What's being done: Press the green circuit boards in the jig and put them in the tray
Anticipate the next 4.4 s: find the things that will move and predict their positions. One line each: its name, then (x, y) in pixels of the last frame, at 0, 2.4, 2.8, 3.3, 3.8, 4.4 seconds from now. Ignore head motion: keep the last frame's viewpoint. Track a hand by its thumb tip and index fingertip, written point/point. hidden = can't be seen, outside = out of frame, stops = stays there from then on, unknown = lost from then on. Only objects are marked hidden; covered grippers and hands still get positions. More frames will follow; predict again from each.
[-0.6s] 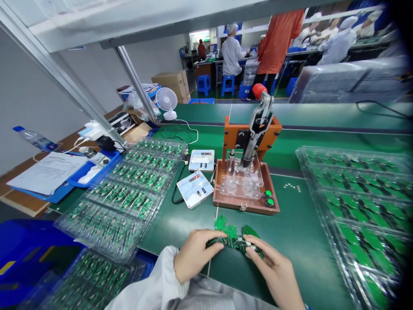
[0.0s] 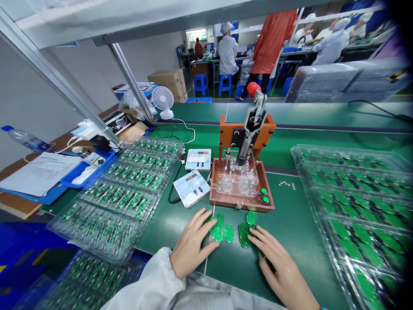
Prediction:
left hand: (217, 243)/(217, 220) (187, 223)/(192, 225) (188, 220)/(192, 221) (199, 226)/(202, 224) (179, 226)/(187, 226) (178, 236)/(180, 233)
right hand: (262, 253)/(248, 237) (269, 244)/(263, 235) (269, 243)/(263, 236) (267, 242)/(262, 236) (271, 238)/(266, 229) (272, 236)/(272, 229)

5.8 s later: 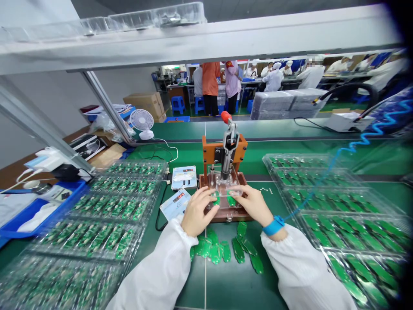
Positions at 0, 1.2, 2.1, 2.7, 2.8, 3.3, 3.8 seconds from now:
red-handled jig lever: (225, 117) (227, 108) (232, 166) stops
left hand: (216, 205)/(217, 202) (199, 199)/(201, 195) (197, 199)/(202, 197) (187, 209)/(185, 183) (189, 212)/(186, 182) (191, 213)/(188, 183) (186, 216)/(183, 183)
right hand: (231, 191)/(227, 190) (226, 91)/(219, 100) (241, 187)/(233, 179) (239, 183)/(237, 177) stops

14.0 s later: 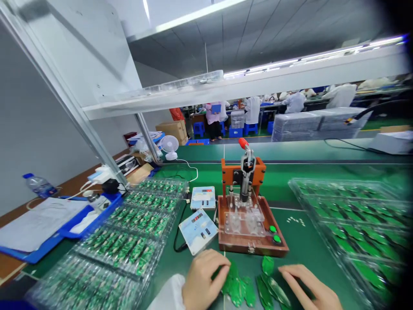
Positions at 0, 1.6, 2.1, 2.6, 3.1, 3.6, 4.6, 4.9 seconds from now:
red-handled jig lever: (243, 143) (243, 143) (243, 143) (243, 143) (243, 143) (244, 135) (250, 190) (249, 189)
green oval circuit board: hidden (206, 285) (229, 228) (235, 222) stops
green oval circuit board: hidden (218, 281) (257, 228) (252, 225) stops
left hand: (225, 263)/(229, 268) (211, 299)/(210, 284) (227, 236)/(228, 233) (234, 226)/(236, 223) (229, 232)/(228, 236) (260, 284)/(259, 276) (264, 276)/(261, 276) (225, 232)/(219, 233)
right hand: (284, 277)/(279, 275) (220, 289)/(213, 275) (258, 236)/(255, 229) (252, 228)/(248, 222) (278, 198)/(275, 189) (241, 119)/(235, 128) (248, 208)/(246, 197) (249, 209)/(247, 194)

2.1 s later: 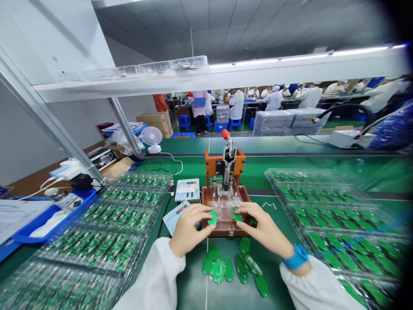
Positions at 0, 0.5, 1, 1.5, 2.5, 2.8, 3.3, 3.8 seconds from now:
red-handled jig lever: (225, 134) (225, 134) (225, 134) (228, 127) (232, 181) stops
green oval circuit board: (212, 218) (218, 212) stops
left hand: (211, 225)/(212, 222) (217, 215)/(219, 212) (213, 221)/(211, 225) (239, 264)/(239, 257) (243, 256)/(240, 257) (209, 221)/(203, 223) (193, 226)/(192, 195) (192, 226)/(190, 194)
right hand: (239, 222)/(236, 217) (233, 216)/(230, 211) (256, 188)/(254, 179) (225, 111)/(219, 121) (230, 198)/(228, 187) stops

